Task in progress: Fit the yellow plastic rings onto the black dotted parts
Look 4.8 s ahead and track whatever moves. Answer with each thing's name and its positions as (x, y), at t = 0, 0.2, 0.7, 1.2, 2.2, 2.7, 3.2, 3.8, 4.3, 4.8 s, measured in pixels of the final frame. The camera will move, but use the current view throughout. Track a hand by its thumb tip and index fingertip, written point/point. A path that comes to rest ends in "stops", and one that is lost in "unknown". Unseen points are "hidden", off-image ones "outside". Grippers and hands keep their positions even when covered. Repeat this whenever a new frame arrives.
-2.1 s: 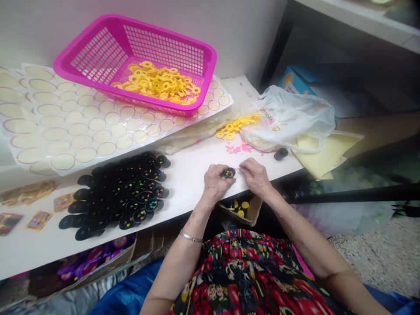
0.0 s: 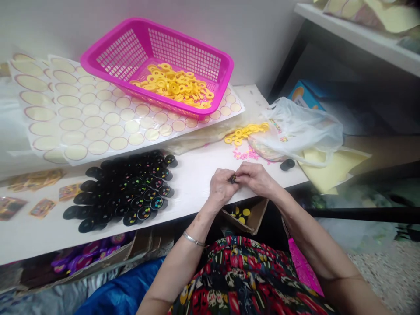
black dotted round part: (233, 179) (235, 176) (235, 176) (237, 177) (239, 181) (240, 183) (240, 184) (259, 204) (262, 227) (258, 231)
yellow plastic ring with tab: hidden hidden hidden (244, 157) (243, 176) (241, 179) (240, 179) (259, 202) (269, 227) (263, 229)
left hand: (239, 181)/(239, 178) (238, 183)/(238, 176) (238, 184)/(238, 175) (242, 184)/(239, 177) (240, 173)/(241, 177) (242, 171)/(242, 177) (240, 171)/(240, 177) (266, 213)/(266, 203) (267, 236)/(276, 231) (261, 238)/(267, 234)
right hand: (239, 175)/(235, 178) (244, 155)/(242, 157) (236, 141)/(239, 139) (241, 163)/(243, 157) (237, 181)/(238, 177) (242, 168)/(240, 175) (241, 167)/(241, 176) (268, 186)/(257, 195) (276, 243)/(256, 219) (266, 239)/(252, 217)

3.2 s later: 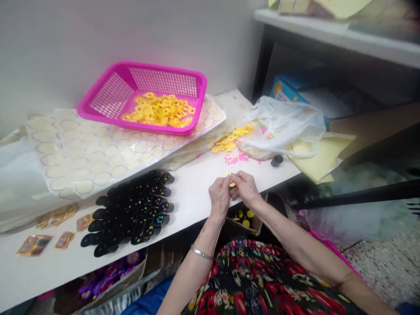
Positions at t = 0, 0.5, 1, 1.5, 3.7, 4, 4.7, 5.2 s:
black dotted round part: (232, 189) (250, 206) (257, 228) (255, 232) hidden hidden hidden hidden
yellow plastic ring with tab: (232, 185) (251, 204) (263, 227) (260, 230) hidden hidden hidden hidden
left hand: (230, 177)/(232, 182) (258, 213)/(257, 204) (265, 236)/(272, 230) (260, 239)/(266, 234) (171, 220)/(162, 218) (169, 220)/(163, 218) (220, 180)/(216, 171) (223, 178)/(219, 170)
right hand: (230, 173)/(232, 181) (255, 187)/(249, 197) (269, 242)/(250, 221) (261, 240)/(247, 220) unknown

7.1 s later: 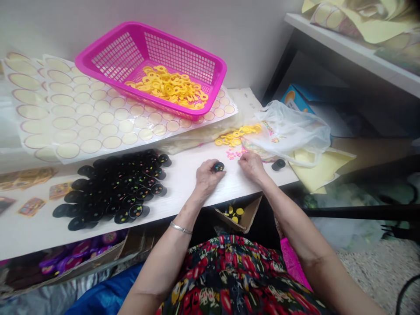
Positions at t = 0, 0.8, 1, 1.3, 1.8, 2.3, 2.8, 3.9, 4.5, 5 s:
black dotted round part: (219, 166) (218, 167) (218, 167) (217, 167) (216, 169) (220, 169) (220, 169) (220, 171) (221, 173) (223, 175)
left hand: (224, 172)/(220, 164) (224, 173)/(220, 164) (225, 172)/(222, 166) (223, 173)/(222, 166) (223, 173)/(223, 166) (225, 175)/(222, 165) (226, 176)/(222, 167) (230, 177)/(226, 172) stops
right hand: (242, 161)/(240, 164) (238, 164)/(236, 165) (226, 164)/(225, 167) (223, 166)/(221, 168) (222, 167)/(219, 170) (233, 147)/(231, 149) (218, 143)/(218, 144) (227, 174)/(228, 169) (222, 174)/(221, 172) (225, 164)/(225, 170)

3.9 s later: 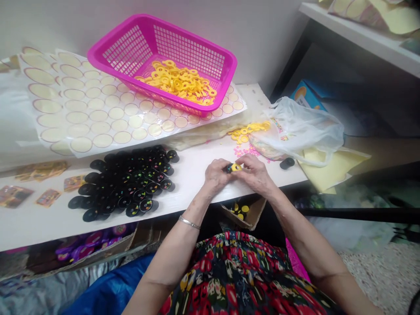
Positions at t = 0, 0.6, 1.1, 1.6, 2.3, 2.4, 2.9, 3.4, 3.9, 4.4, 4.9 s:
black dotted round part: (228, 168) (230, 169) (231, 172) (233, 175) (232, 169) (231, 169) (232, 172) (236, 181) (240, 192) (245, 204) (258, 213)
yellow plastic ring with tab: (236, 167) (231, 166) (236, 169) (234, 170) (235, 166) (234, 166) (234, 171) (249, 192) (251, 200) (252, 204) (266, 214)
left hand: (238, 174)/(234, 169) (229, 172)/(232, 165) (232, 166)/(234, 166) (231, 161)/(233, 166) (230, 160)/(233, 168) (228, 161)/(232, 168) (236, 179)/(237, 172) (251, 195)/(253, 191) (253, 205)/(252, 203) (254, 209)/(255, 200) (266, 218)/(271, 207)
right hand: (235, 171)/(237, 166) (231, 171)/(229, 169) (234, 161)/(233, 167) (233, 158)/(232, 168) (237, 160)/(234, 166) (235, 169)/(234, 166) (237, 183)/(237, 171) (244, 203)/(238, 184) (244, 211)/(240, 195) (252, 214)/(241, 199) (274, 217)/(250, 203)

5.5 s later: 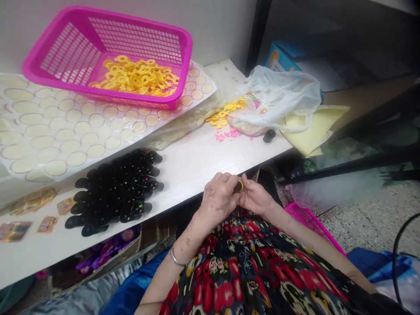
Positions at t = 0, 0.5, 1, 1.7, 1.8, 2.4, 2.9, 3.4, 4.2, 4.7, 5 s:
black dotted round part: hidden hidden hidden hidden hidden hidden hidden hidden hidden (163, 177) (187, 165)
left hand: (236, 191)/(238, 188) (233, 196)/(240, 191) (187, 145)/(186, 144) (187, 137)/(189, 137) (191, 138)/(195, 139) (222, 140)/(226, 143) (144, 101)/(147, 99) (134, 101)/(132, 98) (161, 190)/(152, 188) (170, 178)/(162, 176) (190, 167)/(186, 162)
right hand: (242, 175)/(232, 183) (238, 181)/(232, 185) (239, 192)/(233, 188) (236, 193)/(235, 196) (232, 183)/(230, 187) (229, 138)/(226, 145) (246, 111)/(242, 111) (274, 132)/(272, 128) (235, 153)/(231, 154) (226, 136)/(222, 139) (219, 122)/(216, 126)

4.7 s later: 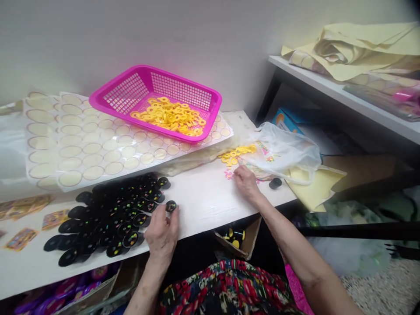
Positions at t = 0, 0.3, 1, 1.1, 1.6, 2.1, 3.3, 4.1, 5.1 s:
black dotted round part: (171, 207) (196, 197) (214, 194) (217, 195) (218, 200) stops
yellow plastic ring with tab: hidden hidden (224, 160) (224, 166) (227, 189) hidden (229, 190) stops
left hand: (177, 209)/(170, 205) (200, 200)/(196, 194) (218, 199)/(216, 193) (220, 201)/(219, 195) (221, 206)/(222, 200) stops
right hand: (238, 176)/(234, 178) (233, 162)/(230, 164) (226, 162)/(226, 165) (225, 167)/(226, 171) (232, 187)/(231, 191) (197, 181)/(200, 181) (212, 161)/(217, 160) (234, 168)/(231, 170) (233, 178)/(231, 182)

